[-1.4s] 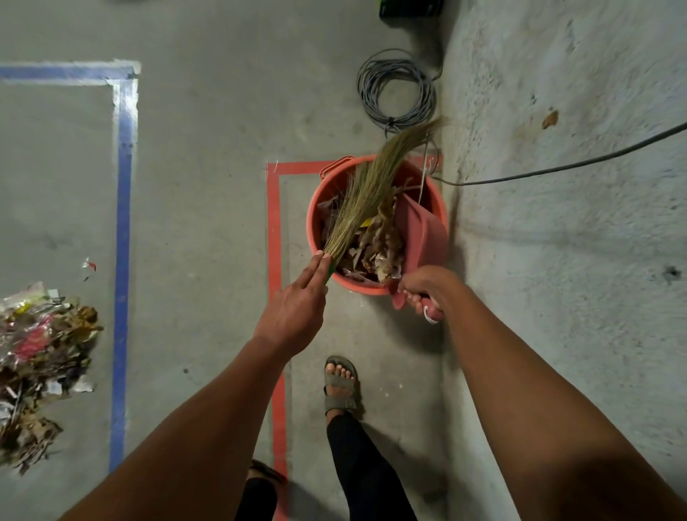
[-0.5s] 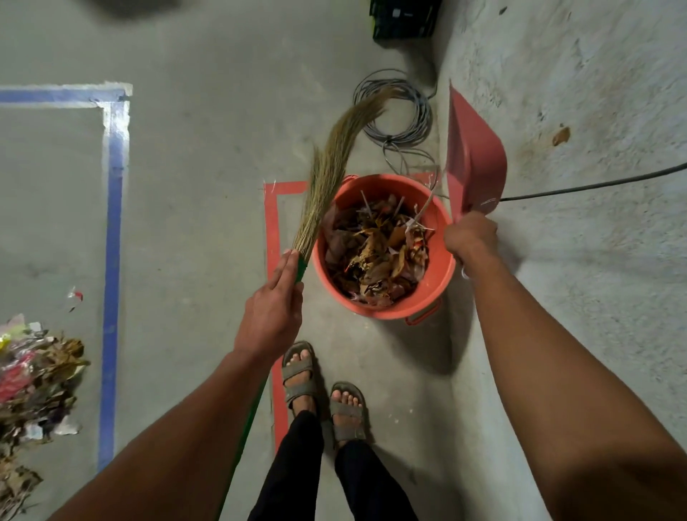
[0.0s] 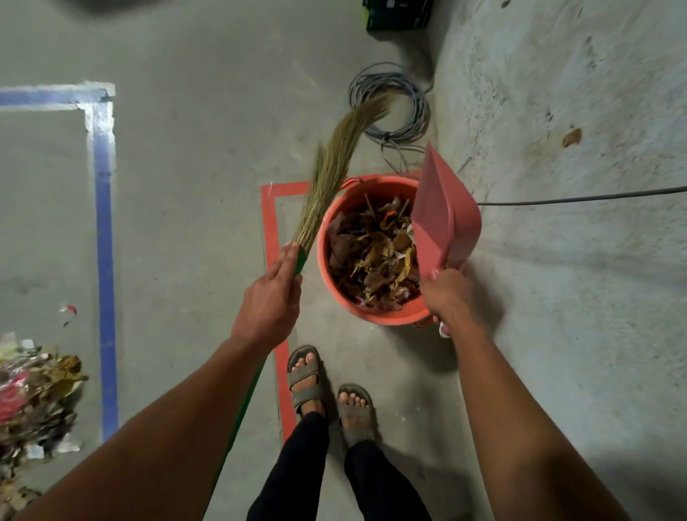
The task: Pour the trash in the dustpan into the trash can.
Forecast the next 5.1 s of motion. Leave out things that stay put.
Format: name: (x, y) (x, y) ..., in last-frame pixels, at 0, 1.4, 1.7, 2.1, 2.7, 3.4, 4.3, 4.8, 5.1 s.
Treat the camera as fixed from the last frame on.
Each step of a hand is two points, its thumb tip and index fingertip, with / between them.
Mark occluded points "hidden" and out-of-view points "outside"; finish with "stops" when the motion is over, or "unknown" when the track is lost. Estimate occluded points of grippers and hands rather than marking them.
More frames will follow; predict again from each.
straw broom with green handle: (315, 211) (341, 243) (329, 239) (339, 233) (327, 216) (312, 226) (291, 236) (300, 233) (303, 248)
pink plastic dustpan: (443, 217) (423, 260) (462, 249) (422, 253) (415, 253) (397, 258) (386, 246) (406, 238) (387, 251)
left hand: (300, 276)/(295, 240) (323, 303)/(321, 267) (313, 300)/(309, 265) (322, 289)/(319, 256) (315, 273)/(310, 241) (302, 279)/(298, 251) (284, 285)/(280, 260) (294, 282)/(288, 254) (296, 293)/(291, 267)
right hand: (428, 279)/(433, 286) (418, 316)/(420, 323) (427, 318)/(421, 320) (392, 308)/(389, 304) (404, 298)/(411, 296) (390, 288)/(401, 286) (384, 285)/(388, 291) (424, 281)/(431, 280) (403, 288)/(409, 275)

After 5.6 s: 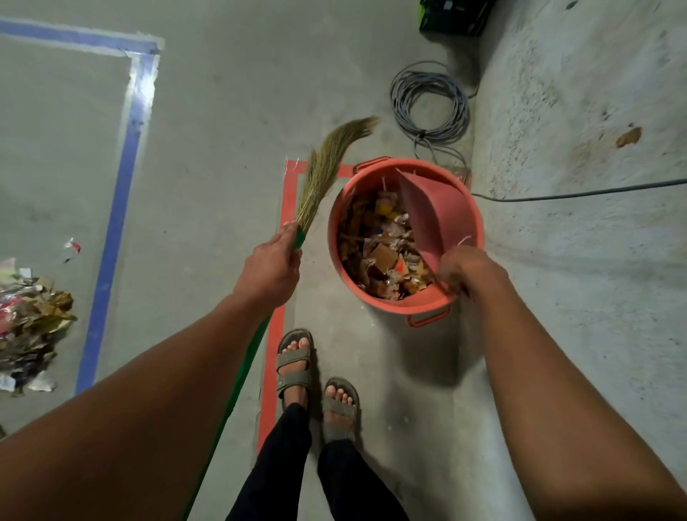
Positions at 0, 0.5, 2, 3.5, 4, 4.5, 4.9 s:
straw broom with green handle: (311, 198) (237, 217) (24, 291) hidden outside outside outside
pink plastic dustpan: (438, 217) (359, 203) outside hidden outside outside outside
pile of cardboard, paper and plastic scraps: (28, 328) (28, 328) (28, 328) (28, 328) outside outside outside
left hand: (298, 247)/(297, 220) (231, 274)/(227, 244) (65, 334)/(40, 314) unknown
right hand: (446, 276)/(447, 278) (348, 265)/(366, 274) outside unknown

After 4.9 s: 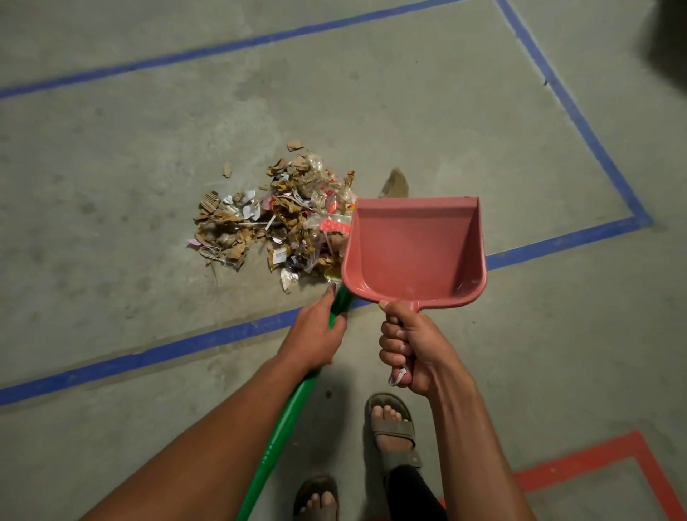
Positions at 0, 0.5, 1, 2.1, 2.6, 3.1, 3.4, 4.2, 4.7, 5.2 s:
straw broom with green handle: (345, 290) (328, 201) (174, 205) (206, 237) (177, 233) (199, 278) (198, 256) (257, 196) (295, 192) (322, 222)
pink plastic dustpan: (415, 251) (396, 216) (275, 213) (233, 227) (250, 231) (256, 239) (267, 263) (302, 305) (331, 266) (336, 256)
pile of cardboard, paper and plastic scraps: (281, 220) (281, 220) (266, 194) (259, 186) (250, 190) (250, 190) (266, 194) (294, 208) (313, 214) (312, 216)
left hand: (344, 314)/(336, 279) (310, 255)/(299, 223) (164, 262)/(156, 223) (190, 277)/(190, 249) (165, 287)/(155, 255) (189, 331)/(181, 303) (190, 311)/(176, 278) (231, 243)/(230, 210) (280, 233)/(275, 206) (293, 262)/(296, 233)
right hand: (381, 307)/(401, 322) (371, 265)/(385, 271) (261, 261)/(269, 265) (218, 273)/(225, 277) (234, 281)/(240, 284) (242, 287)/(251, 291) (250, 311)/(259, 316) (284, 336)/(293, 338) (326, 293)/(336, 292) (325, 281)/(333, 278)

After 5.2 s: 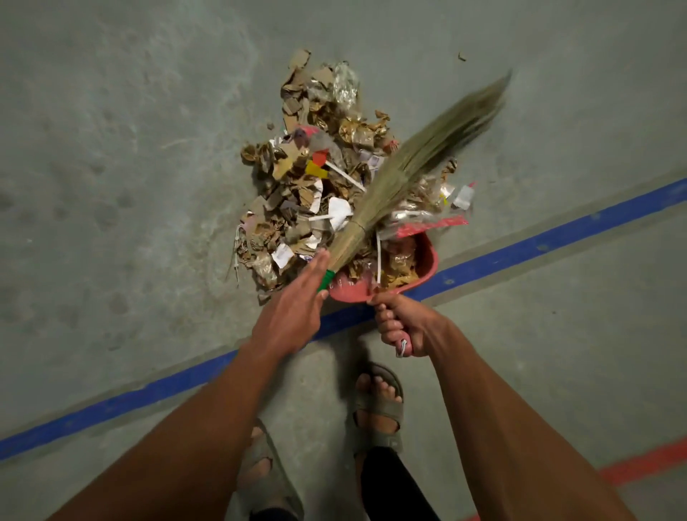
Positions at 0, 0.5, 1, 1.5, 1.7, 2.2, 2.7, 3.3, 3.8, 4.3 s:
straw broom with green handle: (361, 223) (344, 212) (356, 256) (403, 262) (442, 280) outside hidden hidden outside hidden
pink plastic dustpan: (384, 269) (377, 254) (382, 274) (451, 296) (499, 329) outside hidden hidden outside outside
left hand: (325, 292)/(323, 246) (316, 277)/(314, 238) (316, 326)/(318, 280) (334, 363)/(343, 295) (348, 409)/(358, 318) outside unknown
right hand: (371, 306)/(386, 307) (362, 287)/(376, 289) (357, 316)/(375, 318) (399, 361)/(429, 372) (427, 410)/(478, 434) outside unknown

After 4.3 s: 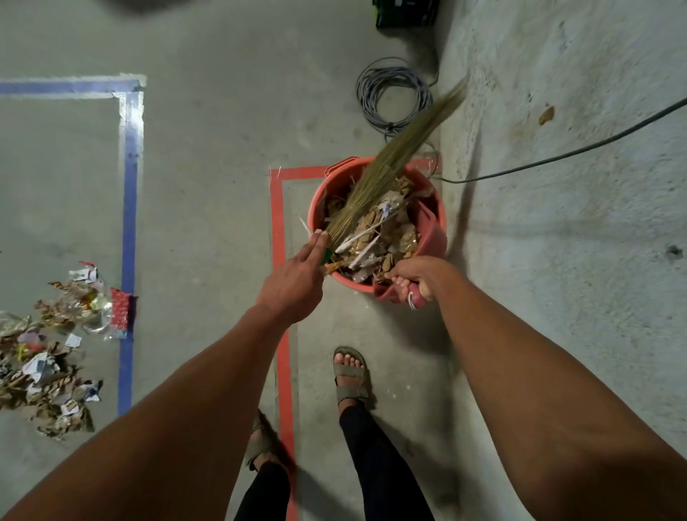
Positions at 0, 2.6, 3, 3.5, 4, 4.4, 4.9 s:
straw broom with green handle: (354, 207) (293, 213) (264, 208) (242, 233) (292, 240) (315, 236) (267, 216)
pink plastic dustpan: (421, 238) (373, 227) (348, 197) (364, 223) (378, 229) (412, 209) (375, 237)
left hand: (323, 266)/(325, 229) (287, 263)/(274, 237) (267, 263)/(249, 238) (250, 283)/(234, 267) (285, 285)/(276, 263) (296, 292)/(292, 261) (266, 272)/(250, 244)
right hand: (391, 281)/(392, 282) (396, 242)/(395, 232) (400, 239)/(402, 220) (392, 265)/(401, 253) (397, 285)/(399, 287) (415, 276)/(413, 281) (391, 282)/(398, 281)

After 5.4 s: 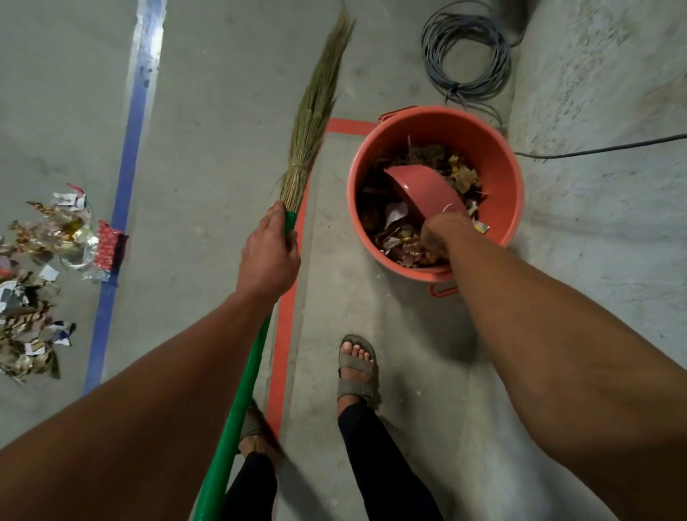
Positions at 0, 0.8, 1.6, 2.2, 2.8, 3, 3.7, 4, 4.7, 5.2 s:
straw broom with green handle: (299, 168) (141, 197) (48, 206) outside (30, 306) (2, 321) outside outside outside outside
pink plastic dustpan: (426, 191) (284, 149) (44, 189) outside outside outside outside outside outside outside
pile of cardboard, paper and plastic scraps: (34, 288) (34, 288) (34, 288) (7, 297) outside outside outside outside outside outside
left hand: (291, 231)/(276, 199) (135, 269)/(125, 231) (76, 276)/(57, 240) (48, 306)/(18, 289) (74, 351)/(48, 326) (56, 372)/(20, 345) (8, 252)/(14, 245) outside (43, 307)/(5, 297) (39, 341)/(16, 328)
right hand: (437, 249)/(442, 255) (265, 232)/(268, 242) (56, 241)/(59, 246) (15, 254)/(17, 253) (2, 302)/(3, 301) outside outside outside outside outside

